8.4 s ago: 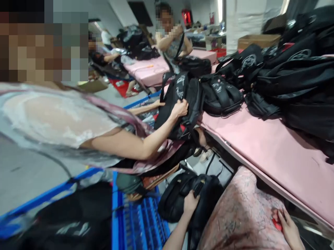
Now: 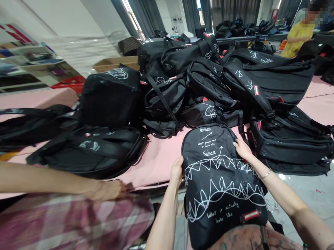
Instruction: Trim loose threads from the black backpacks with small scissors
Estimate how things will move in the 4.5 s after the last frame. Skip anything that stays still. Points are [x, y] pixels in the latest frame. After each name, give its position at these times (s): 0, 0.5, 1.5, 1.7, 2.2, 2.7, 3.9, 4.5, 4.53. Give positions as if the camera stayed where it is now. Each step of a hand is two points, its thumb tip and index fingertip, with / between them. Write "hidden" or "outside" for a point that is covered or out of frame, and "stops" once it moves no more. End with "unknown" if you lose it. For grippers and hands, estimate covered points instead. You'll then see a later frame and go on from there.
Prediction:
black backpack with white 'Success' print: [222, 184] [219, 177] [224, 172] [224, 172] [225, 170] stops
left hand: [184, 157]/[187, 158] [187, 153]/[188, 156] [222, 138]/[223, 140] [215, 134]/[217, 137] [220, 139]/[221, 138] [225, 140]/[225, 140] [224, 140]/[224, 140] [215, 140]/[215, 142] [215, 140]/[215, 142]

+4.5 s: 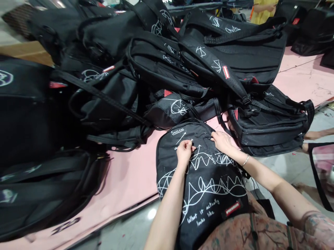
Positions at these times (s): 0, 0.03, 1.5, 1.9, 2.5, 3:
black backpack with white 'Success' print: [201, 179] [201, 180] [187, 204] [186, 198] [186, 195] [183, 198]
left hand: [191, 141]/[192, 143] [190, 142]/[192, 143] [153, 237]/[144, 226] [197, 173]/[195, 167] [214, 195]/[215, 191] [168, 191]/[177, 183]
right hand: [212, 139]/[212, 138] [212, 139]/[212, 138] [229, 168]/[224, 163] [210, 154]/[208, 151] [206, 152]/[207, 150] [207, 179]/[202, 180]

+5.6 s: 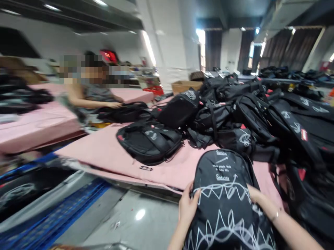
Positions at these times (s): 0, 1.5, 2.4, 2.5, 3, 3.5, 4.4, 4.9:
black backpack with white 'Success' print: [224, 201] [236, 205] [237, 210] [236, 209] [234, 210] [232, 210] [235, 210] [234, 208]
left hand: [198, 189]/[194, 182] outside [248, 226]/[256, 213] outside/[261, 247] outside outside [241, 249]/[244, 242] [240, 249]/[243, 242]
right hand: [234, 178]/[231, 185] outside outside outside outside outside outside outside

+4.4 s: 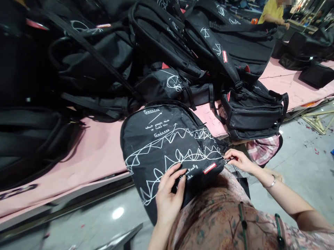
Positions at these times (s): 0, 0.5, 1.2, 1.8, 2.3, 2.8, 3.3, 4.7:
black backpack with white 'Success' print: [170, 156] [169, 155] [168, 156] [165, 155] [164, 157] [162, 156] [162, 157] [159, 158]
small red-handled scissors: [230, 159] [228, 160] [227, 160] [224, 161] [215, 166] [211, 168] [213, 166] [215, 161]
right hand: [227, 163]/[225, 159] [226, 163]/[224, 159] [226, 163]/[224, 160] [225, 162]/[223, 161] [217, 166]/[214, 165] [214, 169]/[212, 169] [216, 165]/[216, 164] [215, 165]/[215, 163]

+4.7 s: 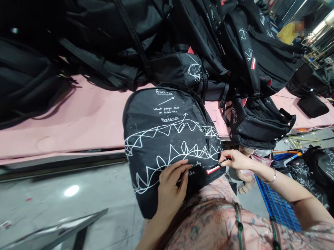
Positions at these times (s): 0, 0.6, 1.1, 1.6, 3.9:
black backpack with white 'Success' print: [171, 146] [171, 145] [174, 148] [180, 144] [187, 138]
small red-handled scissors: [221, 162] [217, 163] [229, 145] [216, 124] hidden
left hand: [187, 173]/[190, 167] [186, 174]/[190, 167] [200, 188]/[196, 163] [188, 177]/[195, 170] [214, 131]/[215, 127]
right hand: [221, 166]/[221, 164] [218, 167]/[218, 165] [225, 141]/[225, 144] [214, 122]/[211, 125] unknown

